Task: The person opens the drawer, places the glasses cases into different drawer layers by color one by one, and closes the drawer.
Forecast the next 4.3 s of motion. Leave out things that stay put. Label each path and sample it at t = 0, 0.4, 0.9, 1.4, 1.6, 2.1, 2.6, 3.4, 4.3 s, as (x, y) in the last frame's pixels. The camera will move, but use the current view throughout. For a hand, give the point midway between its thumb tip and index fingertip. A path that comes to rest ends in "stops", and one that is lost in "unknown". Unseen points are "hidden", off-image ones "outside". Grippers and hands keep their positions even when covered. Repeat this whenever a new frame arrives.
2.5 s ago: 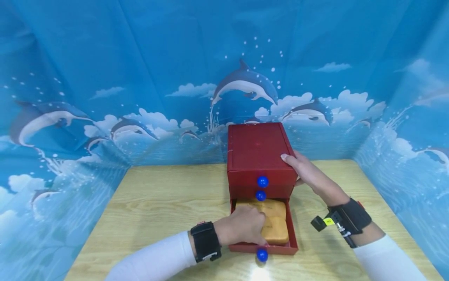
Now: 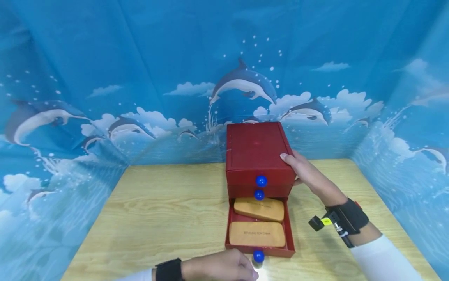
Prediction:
red drawer with blue knob: (260, 237) (260, 238) (262, 235) (261, 230) (261, 229) (261, 226) (261, 226) (259, 219) (258, 207)
left hand: (249, 279) (258, 265) (262, 260) (263, 252) (263, 249) (263, 245) (262, 244) (261, 232) (260, 216)

